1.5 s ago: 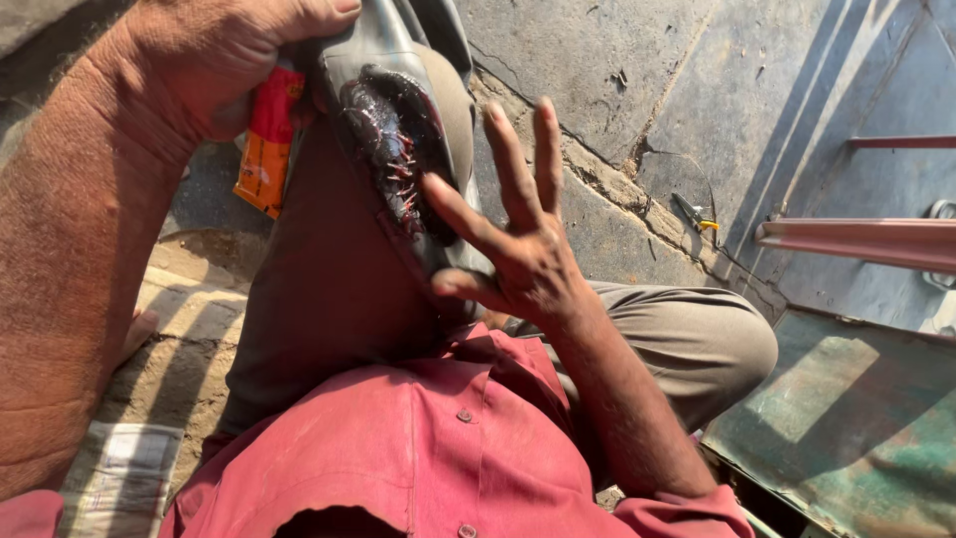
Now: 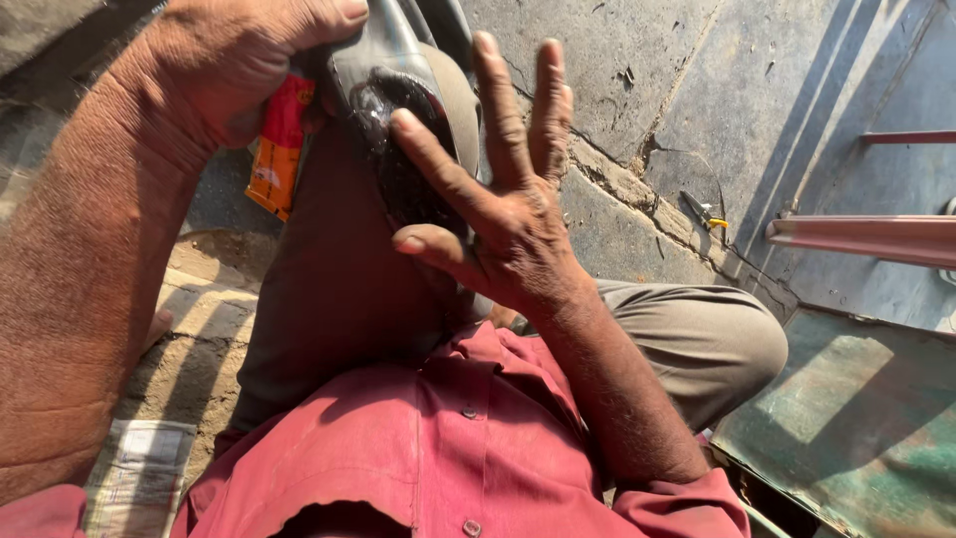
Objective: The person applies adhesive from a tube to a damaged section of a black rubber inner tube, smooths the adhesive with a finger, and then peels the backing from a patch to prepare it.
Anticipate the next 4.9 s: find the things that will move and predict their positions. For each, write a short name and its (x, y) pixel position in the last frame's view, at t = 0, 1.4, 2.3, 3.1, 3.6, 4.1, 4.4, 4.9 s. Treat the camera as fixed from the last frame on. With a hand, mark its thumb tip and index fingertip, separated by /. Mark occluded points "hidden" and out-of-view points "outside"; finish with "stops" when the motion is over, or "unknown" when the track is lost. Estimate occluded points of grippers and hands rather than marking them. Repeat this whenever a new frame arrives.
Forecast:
black rubber inner tube: (385, 97) (383, 89) (415, 122) (442, 129) (409, 99) (419, 131) (444, 130) (629, 248)
red and yellow adhesive tube: (278, 146) (278, 156) (288, 151) (297, 145) (294, 154) (289, 157) (296, 156) (542, 293)
left hand: (348, 15)/(352, 33) (353, 24)/(368, 49) (350, 13)/(353, 17) (352, 14)/(357, 15) (356, 17)/(367, 39) (351, 20)/(361, 38) (347, 30)/(355, 51) (457, 149)/(456, 152)
right hand: (402, 257)/(406, 151) (389, 242)/(398, 125) (413, 316)/(422, 216) (441, 296)/(463, 201) (386, 216)/(398, 103) (439, 322)/(446, 230) (488, 303)/(501, 252) (621, 475)/(671, 400)

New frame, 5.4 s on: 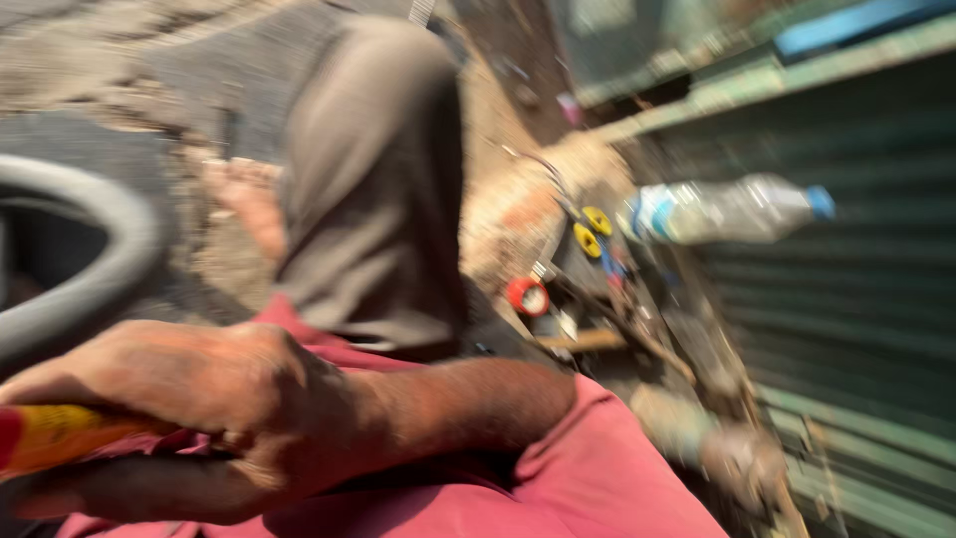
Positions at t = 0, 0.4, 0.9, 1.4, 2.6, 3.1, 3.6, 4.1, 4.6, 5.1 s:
red and yellow adhesive tube: (52, 433) (268, 340) (348, 324) (292, 375) (329, 390) (333, 413) stops
rectangular rubber patch with beige backing: hidden (547, 306) (547, 306) hidden (498, 212) outside outside outside outside outside
left hand: (111, 398)/(117, 377) (205, 387)/(200, 367) (263, 382)/(252, 357) (271, 378)/(258, 343) (308, 390)/(268, 376) (317, 371)/(264, 358) outside outside outside outside
right hand: (113, 500)/(80, 386) (236, 405)/(218, 328) (348, 374)/(328, 340) (476, 306)/(472, 293) (535, 230)/(520, 209) outside outside outside outside (126, 179)/(97, 185)

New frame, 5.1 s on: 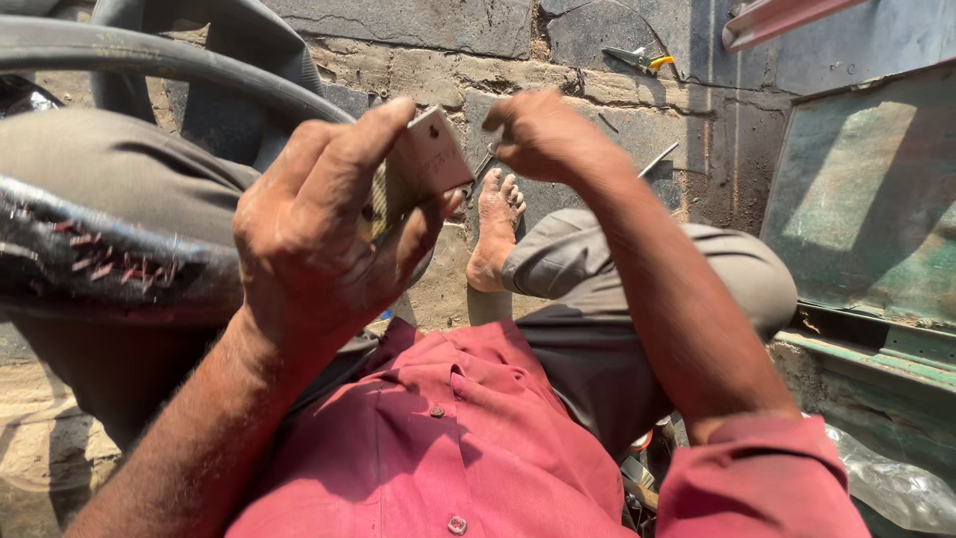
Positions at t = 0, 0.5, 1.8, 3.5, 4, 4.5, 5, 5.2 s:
red and yellow adhesive tube: (527, 413) (527, 413) (45, 321) outside hidden hidden hidden hidden
rectangular rubber patch with beige backing: (423, 161) (421, 176) outside outside (198, 326) (298, 240) (313, 226) (308, 217)
left hand: (441, 195)/(396, 99) (422, 219)/(386, 109) outside outside (236, 363)/(105, 264) (298, 296)/(208, 177) (324, 287)/(235, 177) (322, 274)/(227, 165)
right hand: (507, 141)/(485, 127) (403, 172)/(377, 147) (170, 356)/(80, 304) (268, 43)/outside (346, 283)/(298, 257) (390, 244)/(350, 222) (390, 230)/(363, 224) (390, 231)/(355, 214)

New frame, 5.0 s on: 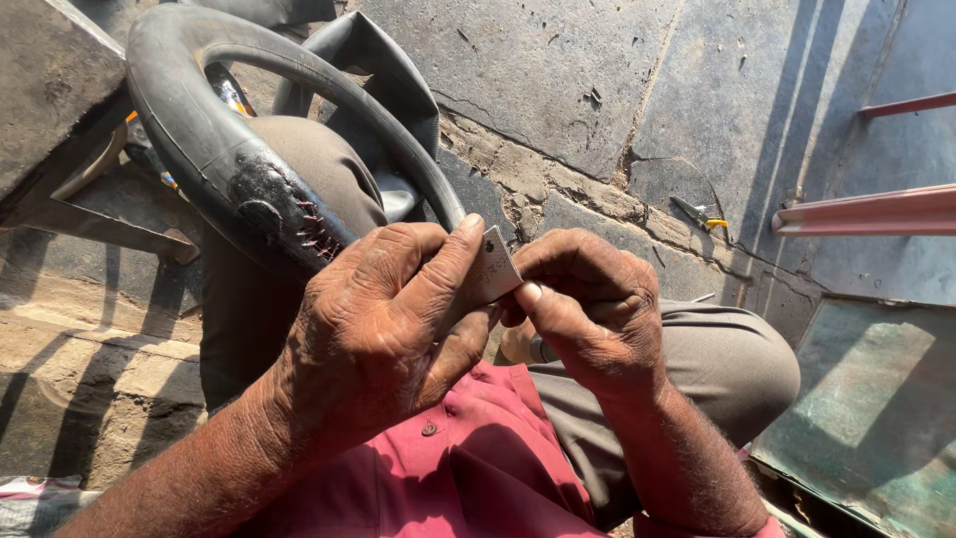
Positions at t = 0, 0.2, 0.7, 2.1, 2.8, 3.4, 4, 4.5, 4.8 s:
rectangular rubber patch with beige backing: (487, 269) (487, 262) (504, 260) (498, 264) (490, 267) (489, 268) (482, 280) (507, 292) (509, 296)
left hand: (476, 314)/(472, 222) (479, 304)/(470, 213) (493, 278)/(495, 202) (489, 301)/(483, 276) (475, 285)/(470, 272) (472, 282)/(472, 272) (491, 315)/(486, 265) (487, 329)/(509, 290) (475, 341)/(513, 303)
right hand: (531, 290)/(514, 279) (532, 291)/(510, 270) (538, 288)/(523, 274) (515, 294)/(507, 284) (493, 301)/(498, 291) (489, 296)/(496, 283) (525, 304)/(509, 280) (547, 287)/(526, 275) (535, 299)/(519, 292)

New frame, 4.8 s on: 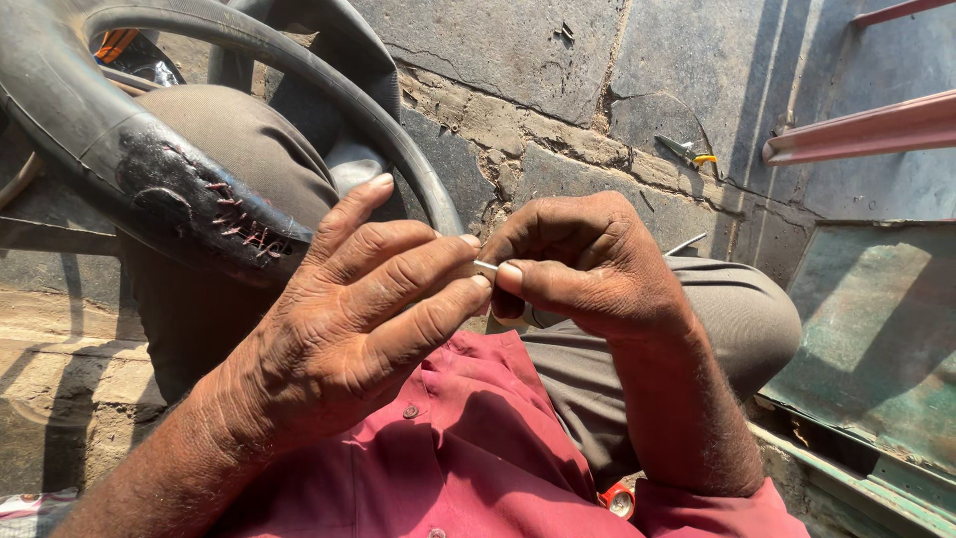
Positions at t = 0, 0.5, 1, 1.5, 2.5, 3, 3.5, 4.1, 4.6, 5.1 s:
rectangular rubber patch with beige backing: (481, 272) (476, 266) (439, 229) (453, 226) (470, 240) (479, 236) (467, 200) (462, 202) (440, 197) (437, 178)
left hand: (449, 328)/(484, 281) (470, 319)/(453, 231) (499, 312)/(452, 242) (499, 312)/(449, 224) (489, 312)/(450, 236) (452, 284)/(447, 226) (476, 290)/(457, 227) (457, 262)/(450, 248) (423, 233)/(428, 235) (421, 191)/(406, 198)
right hand: (511, 271)/(493, 265) (531, 249)/(516, 238) (538, 244)/(525, 238) (533, 250)/(521, 247) (567, 266)/(547, 264) (560, 259)/(544, 260) (494, 262)/(488, 246) (496, 264)/(490, 252) (520, 243)/(487, 225) (505, 224)/(503, 192)

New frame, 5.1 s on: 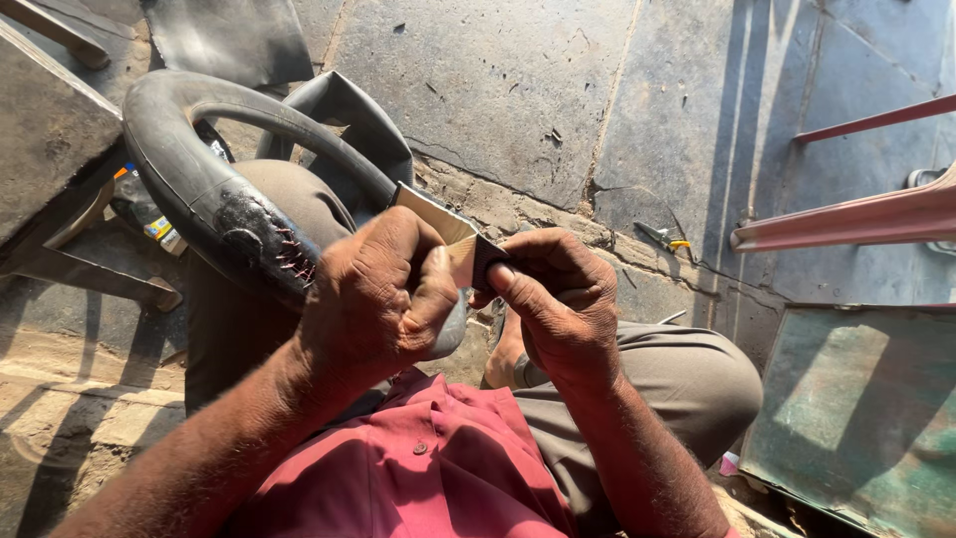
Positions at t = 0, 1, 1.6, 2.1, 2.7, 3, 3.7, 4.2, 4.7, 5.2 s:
rectangular rubber patch with beige backing: (451, 239) (591, 182) (574, 215) (525, 255) (538, 226) (555, 243) (576, 249) (527, 253) (507, 203) (500, 218)
left hand: (440, 247)/(429, 252) outside (563, 244)/(579, 162) (539, 216)/(549, 207) (547, 233)/(538, 221) (557, 250)/(548, 226) (562, 263)/(569, 240) (522, 237)/(528, 225) (477, 211)/(472, 204) (481, 243)/(485, 228)
right hand: (504, 277)/(502, 253) (637, 224)/(641, 198) (615, 222)/(605, 202) (605, 242)/(583, 227) (570, 252)/(566, 235) (571, 258)/(566, 248) (593, 263)/(587, 251) (538, 263)/(539, 247) (549, 248)/(525, 217) (502, 255)/(511, 213)

